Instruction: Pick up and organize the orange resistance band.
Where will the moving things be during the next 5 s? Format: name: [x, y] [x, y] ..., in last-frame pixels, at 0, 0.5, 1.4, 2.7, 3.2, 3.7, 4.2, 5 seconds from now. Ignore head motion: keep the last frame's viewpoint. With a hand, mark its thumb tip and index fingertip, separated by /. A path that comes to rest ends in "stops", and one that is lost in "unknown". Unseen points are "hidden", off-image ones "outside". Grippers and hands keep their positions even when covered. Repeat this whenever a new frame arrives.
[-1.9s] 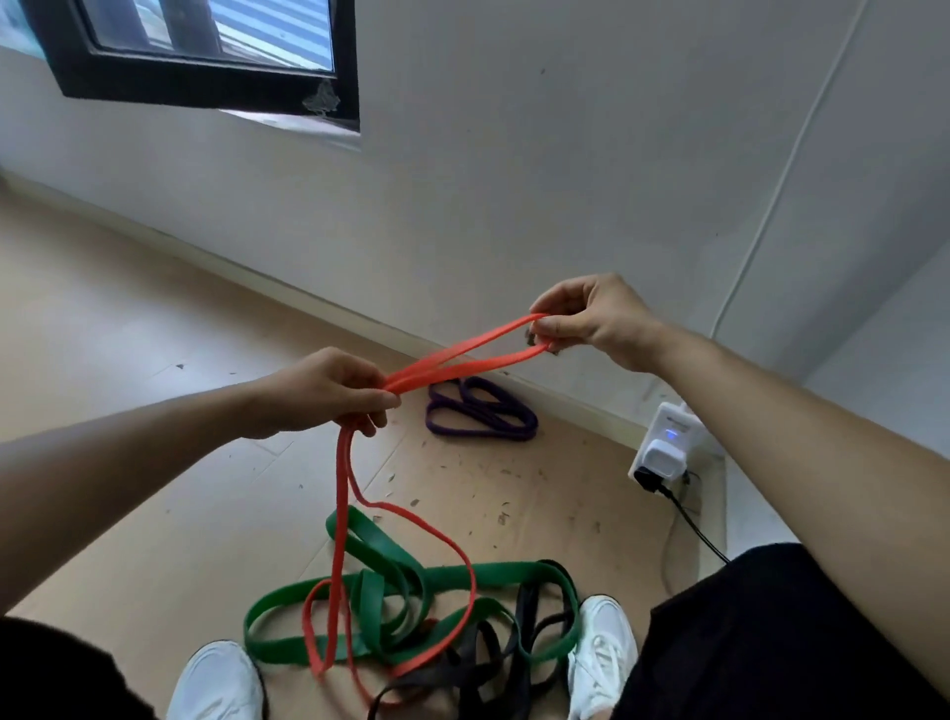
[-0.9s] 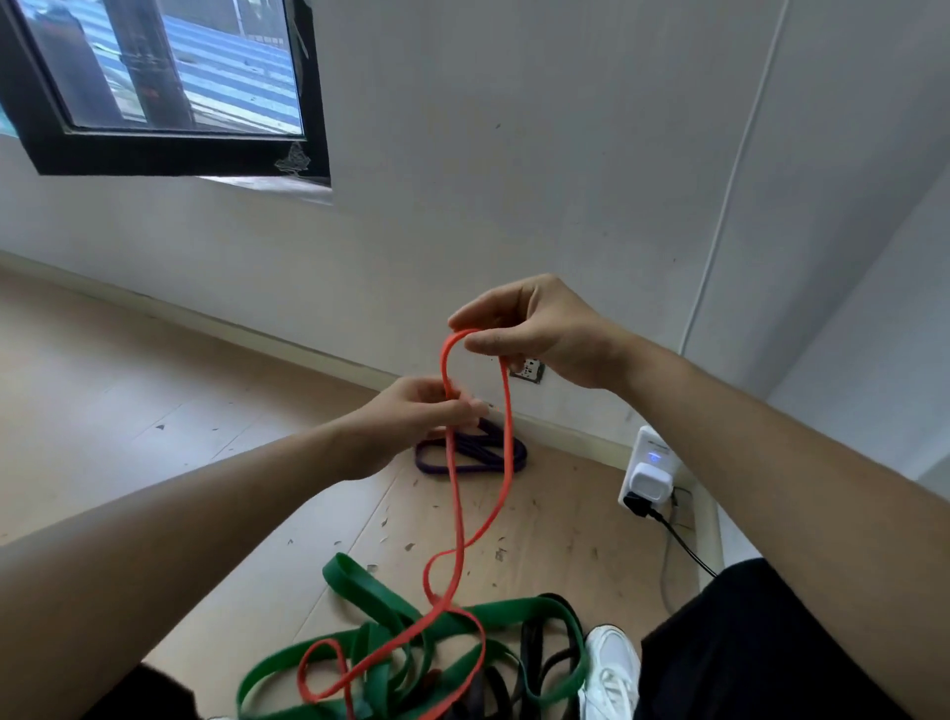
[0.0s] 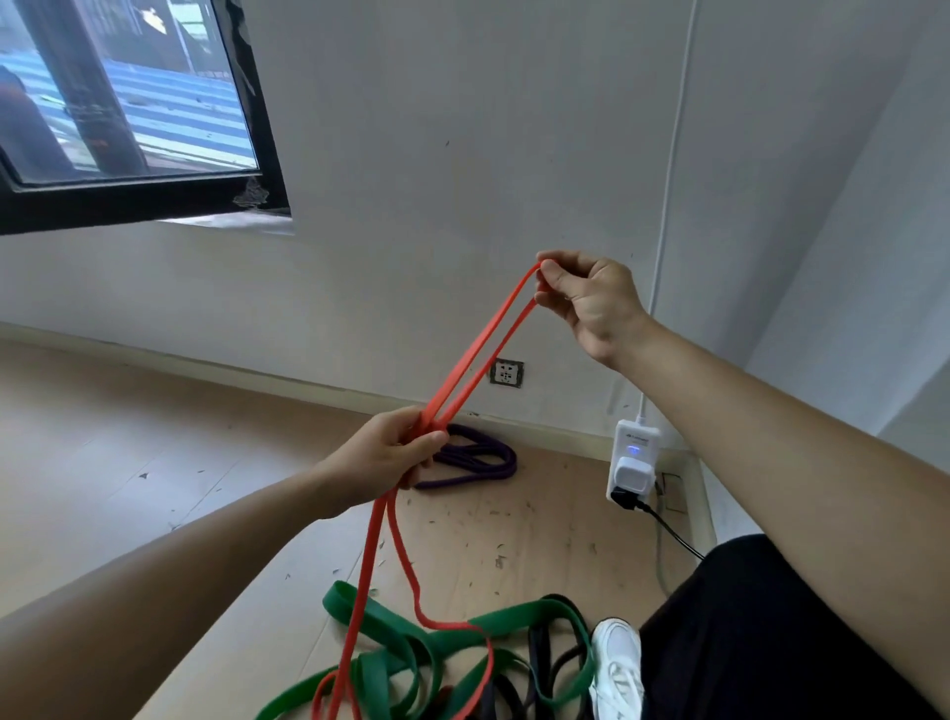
orange resistance band: [383, 508] [392, 471] [357, 456] [367, 396] [368, 407] [441, 320] [440, 332] [426, 300]
left hand: [440, 437]/[446, 446] [411, 413]/[423, 432] [411, 383]/[411, 386] [387, 284]/[403, 297] [410, 332]/[419, 348] [412, 359]/[425, 382] [420, 327]/[437, 354] [392, 299]/[413, 321]
right hand: [544, 270]/[538, 262] [557, 305]/[550, 295] [414, 397]/[414, 406] [490, 429]/[493, 431] [440, 307]/[436, 329] [528, 224]/[513, 250] [444, 361]/[438, 367] [450, 339]/[444, 338]

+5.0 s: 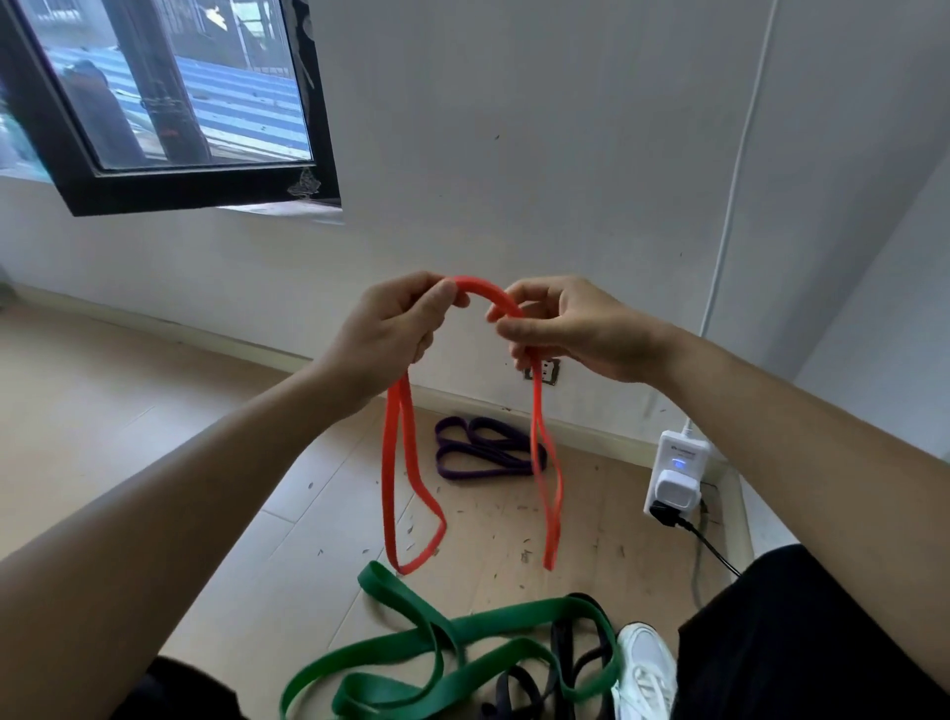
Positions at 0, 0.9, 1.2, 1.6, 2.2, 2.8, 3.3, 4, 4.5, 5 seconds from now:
orange resistance band: [478, 288] [478, 344] [521, 314] [546, 301] [563, 300] [568, 313] [591, 301] [599, 291] [595, 294] [484, 297]
left hand: [446, 285]/[465, 308] [453, 437]/[454, 448] [439, 473]/[438, 489] [423, 468]/[432, 474] [364, 486]/[363, 502] [369, 504]/[408, 493] [343, 466]/[345, 475] [339, 450]/[350, 429] [308, 470]/[321, 453] [359, 504]/[369, 487]
right hand: [500, 327]/[493, 327] [487, 334]/[490, 336] [542, 288]/[545, 305] [573, 268]/[570, 289] [604, 264]/[595, 287] [603, 280]/[596, 302] [635, 265]/[629, 294] [635, 272]/[628, 297] [628, 266]/[624, 292] [499, 290]/[495, 297]

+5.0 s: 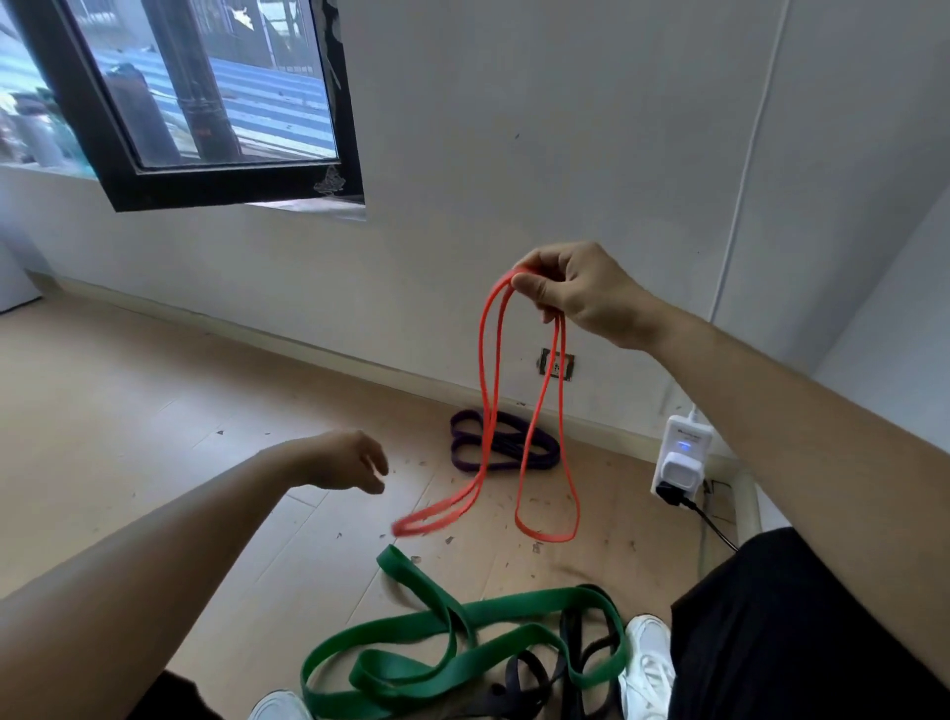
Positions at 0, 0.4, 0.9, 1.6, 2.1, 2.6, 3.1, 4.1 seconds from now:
orange resistance band: [502, 290] [518, 390] [478, 329] [460, 345] [497, 369] [533, 369] [515, 380] [477, 372]
left hand: [380, 485]/[389, 471] [475, 369]/[480, 358] [454, 339]/[464, 336] [508, 375]/[508, 347] [546, 413]/[550, 383] [581, 417]/[569, 401] [516, 422]/[518, 420] [464, 334]/[471, 323]
right hand: [516, 283]/[512, 290] [473, 335]/[469, 335] [505, 368]/[496, 354] [482, 288]/[476, 266] [524, 213]/[525, 193] [570, 188]/[568, 171] [636, 205]/[638, 196] [504, 431]/[501, 378]

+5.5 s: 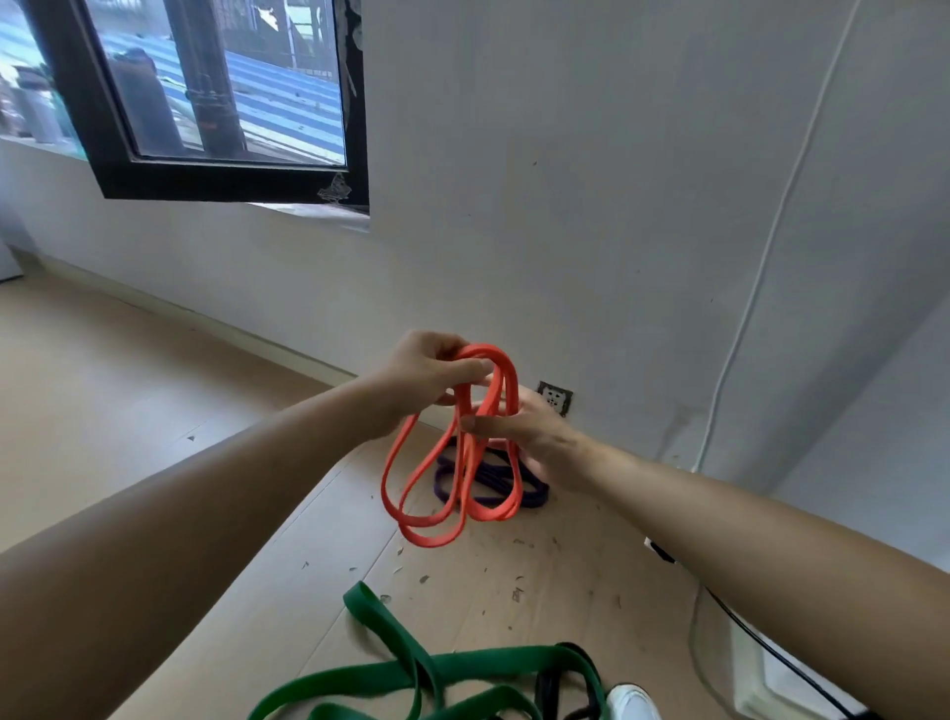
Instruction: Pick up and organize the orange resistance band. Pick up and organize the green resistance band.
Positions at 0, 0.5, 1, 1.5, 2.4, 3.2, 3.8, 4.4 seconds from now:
orange resistance band: [468, 438] [478, 423] [477, 503] [498, 535] [502, 537] [518, 548] stops
green resistance band: [425, 672] [425, 672] [425, 672] [425, 672] [425, 672] [425, 710] [421, 689] [438, 507]
left hand: [490, 365]/[486, 368] [483, 344]/[485, 352] [431, 474]/[433, 485] [462, 535]/[459, 540] [424, 552]/[425, 545] outside/[409, 711] [404, 691]/[391, 711] [427, 534]/[425, 517]
right hand: [455, 424]/[461, 381] [424, 449]/[452, 429] [498, 543]/[494, 512] [528, 559]/[526, 556] [515, 585]/[519, 532] [472, 715]/[474, 689] [457, 707]/[459, 695] [481, 550]/[479, 551]

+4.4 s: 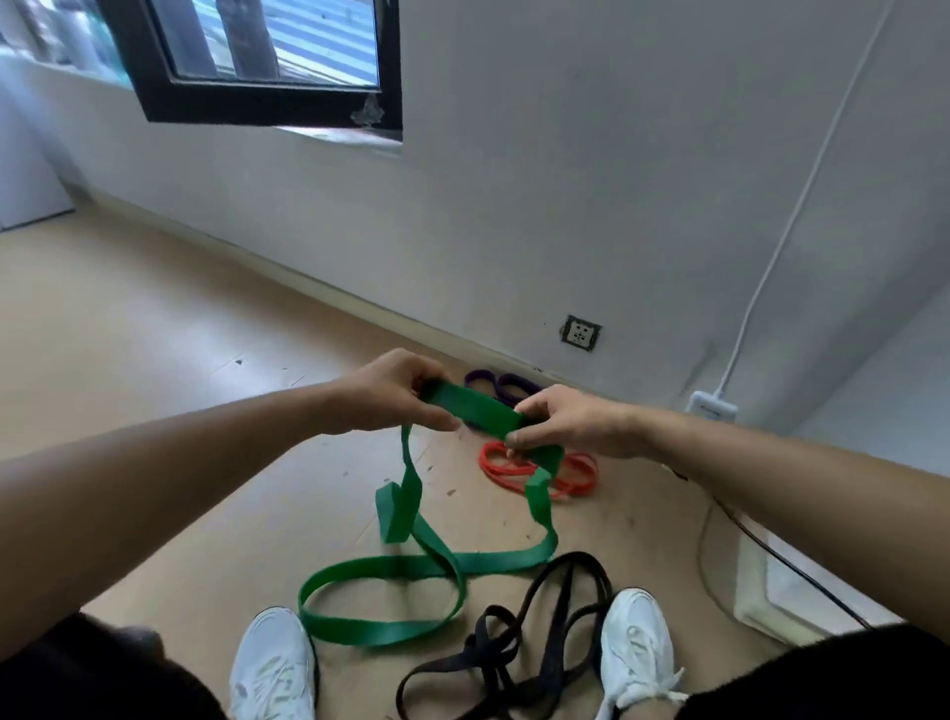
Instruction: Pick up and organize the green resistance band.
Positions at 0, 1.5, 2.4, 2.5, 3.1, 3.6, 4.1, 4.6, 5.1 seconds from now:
green resistance band: [468, 407] [487, 360] [462, 404] [461, 406] [489, 385] [506, 377] [469, 391] [481, 383] [483, 352]
left hand: [458, 425]/[456, 412] [469, 221]/[479, 217] [345, 192]/[352, 202] [355, 224]/[361, 241] [410, 254]/[397, 304] [493, 256]/[483, 261] [467, 168]/[446, 184] [409, 142]/[391, 164] [384, 139]/[373, 163]
right hand: [506, 444]/[504, 447] [491, 269]/[487, 260] [465, 313]/[454, 311] [482, 285]/[467, 282] [512, 203]/[482, 205] [499, 239]/[493, 241] [473, 327]/[460, 315] [457, 334]/[463, 315] [482, 334]/[462, 332]

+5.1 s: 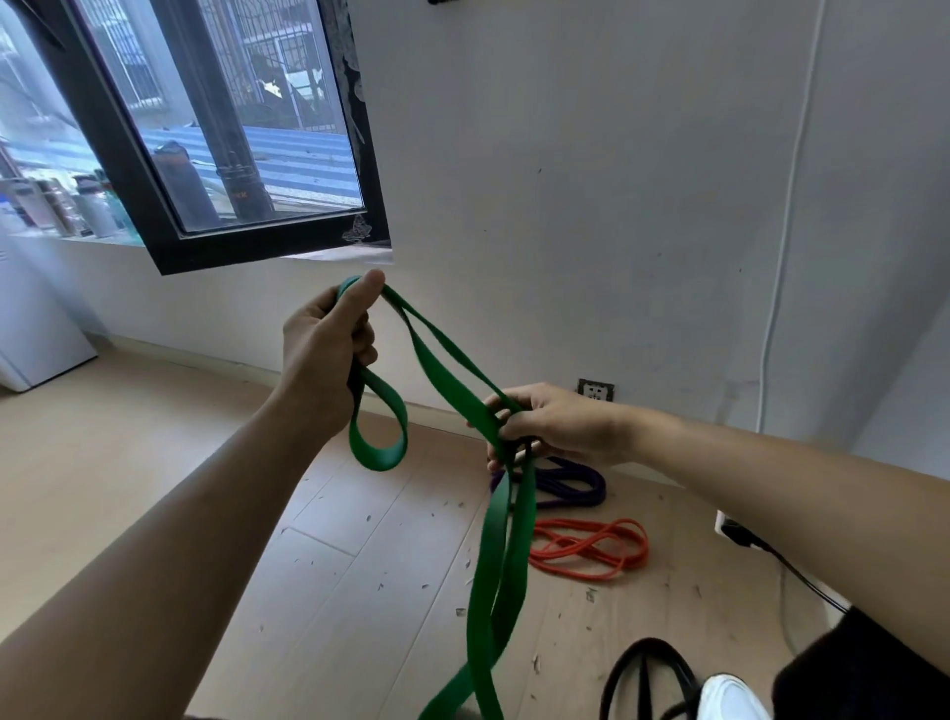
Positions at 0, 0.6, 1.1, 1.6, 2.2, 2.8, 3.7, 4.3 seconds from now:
green resistance band: [505, 453] [545, 416] [549, 439] [486, 373] [493, 319] [500, 358] [487, 431] [526, 400]
left hand: [379, 277]/[371, 299] [394, 439]/[392, 439] [505, 370]/[494, 368] [424, 291]/[410, 311] [453, 408]/[447, 400] [507, 379]/[505, 366] [495, 351]/[496, 338] [479, 346]/[470, 319]
right hand: [500, 433]/[479, 433] [511, 336]/[503, 321] [506, 392]/[488, 344] [511, 449]/[510, 444] [527, 333]/[525, 331] [512, 377]/[510, 372] [506, 389]/[500, 358] [492, 335]/[488, 316]

